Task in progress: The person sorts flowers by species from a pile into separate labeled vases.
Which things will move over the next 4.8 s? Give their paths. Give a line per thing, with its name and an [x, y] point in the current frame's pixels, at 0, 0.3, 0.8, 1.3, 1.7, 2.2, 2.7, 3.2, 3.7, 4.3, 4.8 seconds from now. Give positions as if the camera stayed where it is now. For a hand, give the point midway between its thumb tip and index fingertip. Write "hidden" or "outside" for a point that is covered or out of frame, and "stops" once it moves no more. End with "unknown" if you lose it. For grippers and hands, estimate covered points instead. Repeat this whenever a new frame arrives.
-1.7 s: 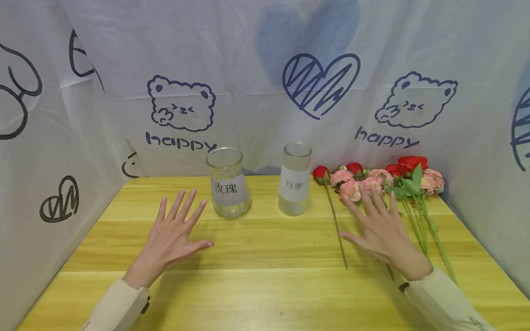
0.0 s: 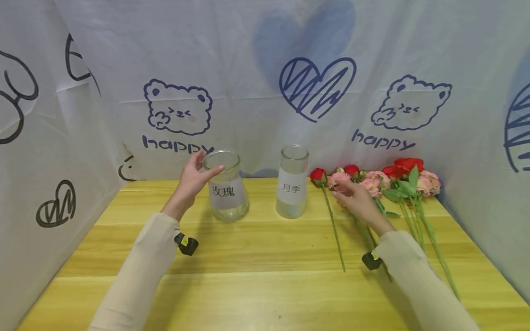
small red rose: [319, 177] [319, 177] [319, 177] [319, 177] [319, 177] [318, 177] [318, 170] [319, 152] [343, 135] [384, 124] [395, 114]
right hand: [329, 186] [328, 188] [326, 194] [327, 200] [326, 204] [323, 206] [321, 204] [319, 193] [329, 180] [340, 166] [340, 149]

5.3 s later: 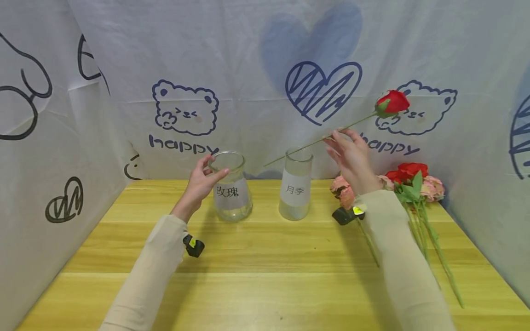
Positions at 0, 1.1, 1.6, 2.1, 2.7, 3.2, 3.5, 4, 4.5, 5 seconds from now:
small red rose: [392, 104] [340, 84] [325, 87] [271, 60] [222, 86] [214, 110] stops
right hand: [330, 133] [282, 117] [272, 122] [249, 120] [229, 136] [237, 138] [243, 132] [288, 123] [321, 139] [345, 161]

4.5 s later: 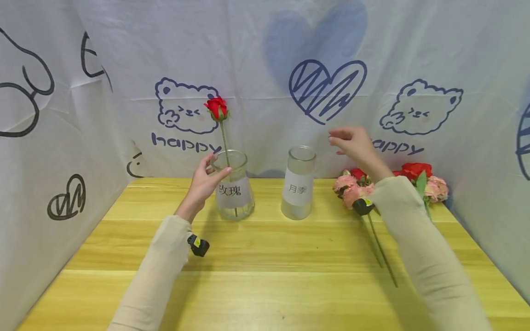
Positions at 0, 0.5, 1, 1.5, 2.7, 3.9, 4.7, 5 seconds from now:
small red rose: [358, 174] [358, 174] [358, 174] [358, 174] [358, 175] [396, 137] [418, 134] [425, 129]
right hand: [325, 138] [348, 161] [363, 189] [364, 206] [362, 213] [372, 188] [369, 175] [365, 167]

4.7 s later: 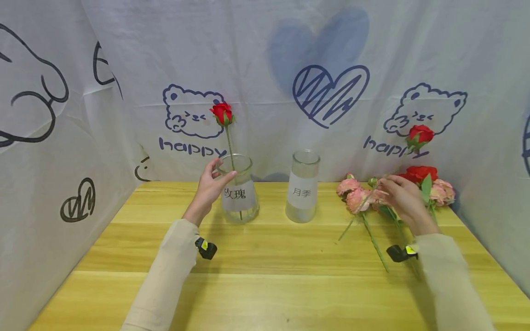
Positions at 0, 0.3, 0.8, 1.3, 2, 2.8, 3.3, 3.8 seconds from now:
small red rose: [420, 137] [427, 132] [423, 117] [414, 93] [387, 88] [358, 88] [326, 76] [272, 50]
right hand: [373, 178] [368, 170] [359, 153] [344, 131] [320, 121] [291, 121] [273, 127] [254, 123]

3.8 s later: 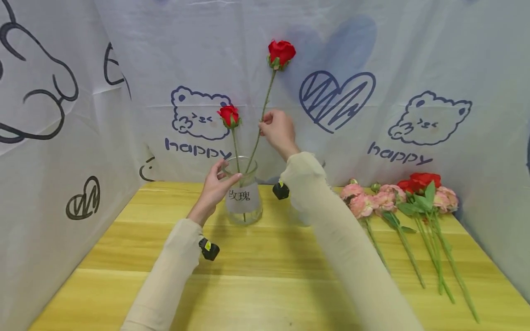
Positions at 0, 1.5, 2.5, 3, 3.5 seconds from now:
small red rose: [281, 54] [241, 99] stops
right hand: [260, 126] [278, 134] [358, 165] [395, 196] [422, 216]

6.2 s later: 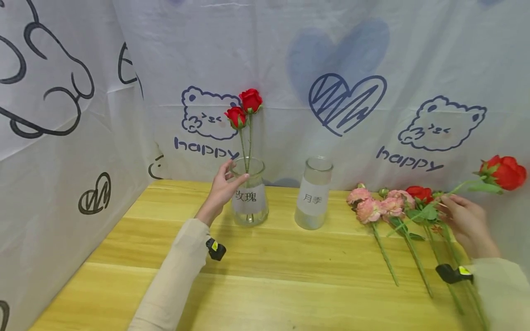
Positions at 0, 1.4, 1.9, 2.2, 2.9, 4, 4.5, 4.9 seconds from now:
large red rose with leaves: hidden [462, 127] [435, 107] [410, 100] [364, 104] [319, 73] [275, 72] [280, 95]

